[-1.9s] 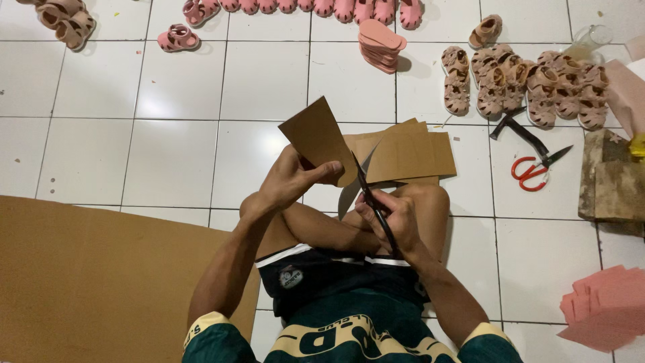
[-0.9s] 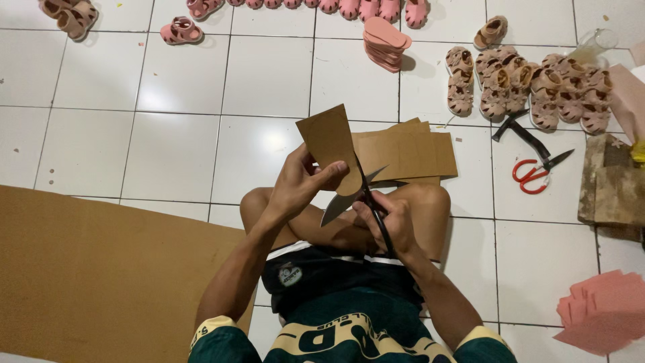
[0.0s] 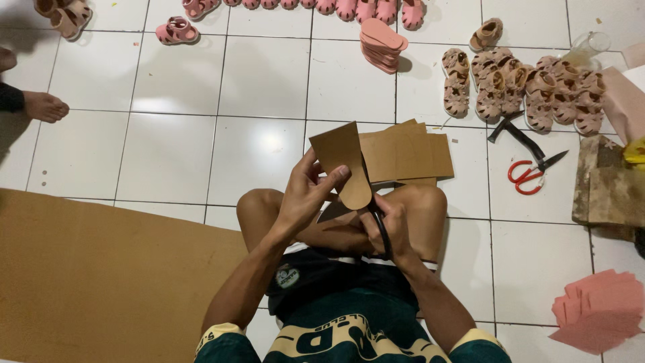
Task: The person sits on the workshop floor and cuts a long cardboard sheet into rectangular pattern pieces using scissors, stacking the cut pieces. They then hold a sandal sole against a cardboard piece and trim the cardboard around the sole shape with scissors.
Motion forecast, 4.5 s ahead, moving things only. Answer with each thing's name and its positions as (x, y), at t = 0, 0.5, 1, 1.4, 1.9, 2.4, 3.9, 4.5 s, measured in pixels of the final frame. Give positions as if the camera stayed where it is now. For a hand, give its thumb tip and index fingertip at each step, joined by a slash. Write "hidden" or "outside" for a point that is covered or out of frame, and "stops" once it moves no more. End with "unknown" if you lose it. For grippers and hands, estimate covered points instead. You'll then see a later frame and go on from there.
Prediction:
brown cardboard piece: (342, 164) (348, 175) (349, 179) (350, 189) (349, 193) (351, 198) (341, 203) (338, 173)
black scissors: (374, 206) (376, 208) (378, 209) (375, 205) (375, 208) (375, 205) (373, 203) (375, 190)
left hand: (346, 169)/(343, 148) (345, 167)/(340, 147) (345, 170)/(340, 149) (347, 178)/(345, 158) (347, 177)/(344, 163) (352, 183)/(350, 169) (351, 193)/(348, 178) (338, 172)/(331, 138)
right hand: (361, 206)/(359, 199) (371, 210)/(361, 198) (362, 208)/(360, 201) (370, 195)/(365, 186) (364, 205)/(361, 194) (363, 205)/(361, 198) (363, 210)/(366, 211) (362, 192)/(360, 198)

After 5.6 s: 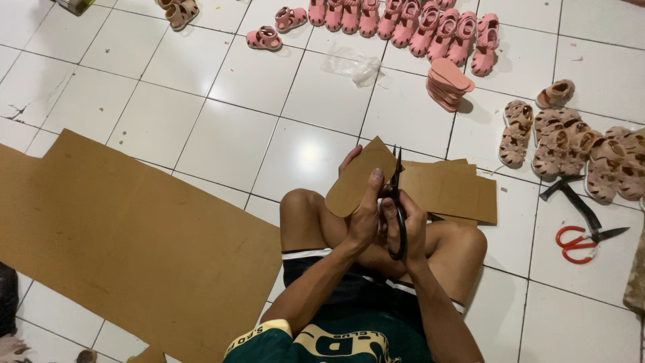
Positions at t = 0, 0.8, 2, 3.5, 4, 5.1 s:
black scissors: (394, 197) (395, 193) (395, 202) (393, 201) (395, 203) (400, 211)
left hand: (377, 173)/(361, 151) (376, 177)/(358, 152) (372, 174)/(367, 155) (369, 176)/(372, 181) stops

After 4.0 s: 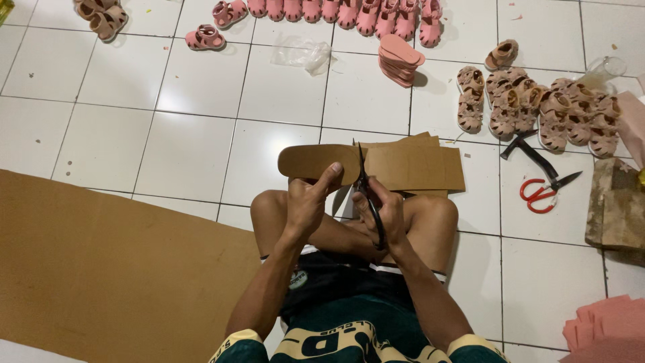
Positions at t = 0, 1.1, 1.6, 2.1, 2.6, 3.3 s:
brown cardboard piece: (319, 163) (328, 166) (328, 163) (329, 164) stops
black scissors: (365, 190) (371, 196) (370, 198) stops
right hand: (352, 194)/(357, 193) (357, 199)/(361, 187) (354, 204)/(362, 200) (353, 202)/(358, 197) (357, 207)/(361, 199) (359, 212)/(363, 207)

